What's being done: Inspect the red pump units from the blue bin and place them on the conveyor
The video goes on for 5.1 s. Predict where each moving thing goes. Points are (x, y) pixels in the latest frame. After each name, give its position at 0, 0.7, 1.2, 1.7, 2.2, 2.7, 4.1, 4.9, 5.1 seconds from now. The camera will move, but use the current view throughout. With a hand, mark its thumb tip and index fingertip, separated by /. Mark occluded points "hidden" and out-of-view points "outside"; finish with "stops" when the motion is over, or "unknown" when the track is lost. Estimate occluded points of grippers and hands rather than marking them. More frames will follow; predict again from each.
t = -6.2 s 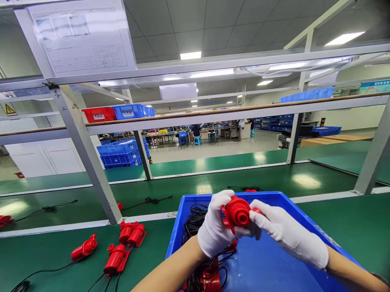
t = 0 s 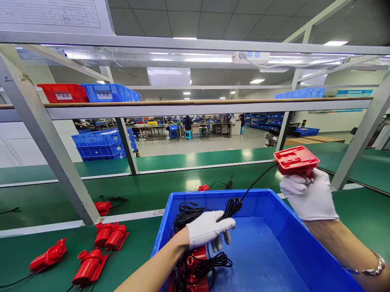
red pump with black cord: hidden (345, 138) (286, 148) (199, 185) stops
red pump with black cord: (215, 222) (215, 222) (215, 222) (215, 222) (213, 228) (229, 225) (218, 228) (247, 240) (258, 207)
left hand: (235, 222)/(233, 230) (236, 282)/(231, 279) unknown
right hand: (304, 167)/(309, 179) (336, 133)/(327, 147) (283, 154)/(286, 159) (262, 170)/(268, 173) (214, 220)/(214, 217) (230, 210)/(232, 214) (243, 209)/(243, 229) (254, 247)/(241, 237) (274, 204)/(256, 214)

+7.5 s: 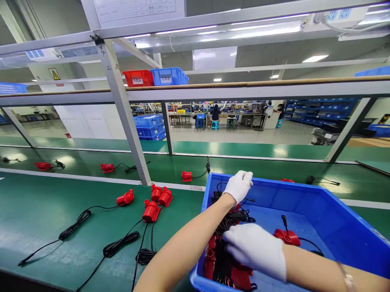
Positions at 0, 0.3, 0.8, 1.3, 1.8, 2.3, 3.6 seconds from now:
red pump with black cord: hidden (213, 266) (243, 227) (271, 192) (269, 191) (270, 195) (342, 167)
left hand: (250, 173)/(251, 179) (251, 176)/(252, 182) (258, 174)/(280, 192) (252, 181)/(282, 207) (255, 174)/(286, 207) (255, 172)/(287, 206) (293, 218)/(286, 234)
right hand: (233, 246)/(232, 244) (214, 262)/(213, 253) unknown

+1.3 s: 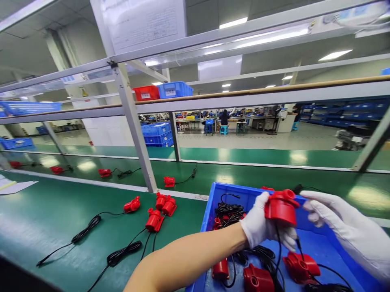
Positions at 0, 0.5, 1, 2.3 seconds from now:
red pump with black cord: (282, 208) (276, 208) (277, 212) (368, 184)
left hand: (259, 194)/(294, 227) (261, 187)/(296, 229) (260, 185)/(299, 227) (306, 243)/(300, 261)
right hand: (313, 205)/(303, 195) (317, 204)/(301, 201) (322, 216)/(305, 225) outside

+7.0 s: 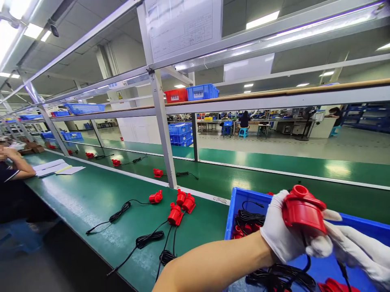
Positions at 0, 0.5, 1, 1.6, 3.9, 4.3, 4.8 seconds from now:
red pump with black cord: hidden (309, 221) (343, 262) outside (322, 214) stops
red pump with black cord: hidden hidden hidden hidden hidden (286, 211) (289, 240)

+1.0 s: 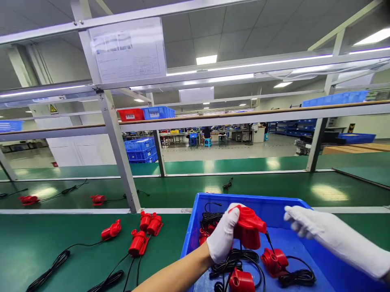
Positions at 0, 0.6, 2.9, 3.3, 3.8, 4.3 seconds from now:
red pump with black cord: (249, 226) (262, 236) (237, 199) (237, 199) (237, 199) hidden
red pump with black cord: hidden hidden hidden (227, 204) (223, 225) (230, 220)
left hand: (238, 209)/(249, 217) (259, 241)/(238, 208) (209, 191)/(212, 190) (215, 186)/(228, 195) (215, 195)/(242, 213) (224, 223)/(222, 197)
right hand: (289, 208)/(284, 226) (278, 248)/(259, 236) unknown

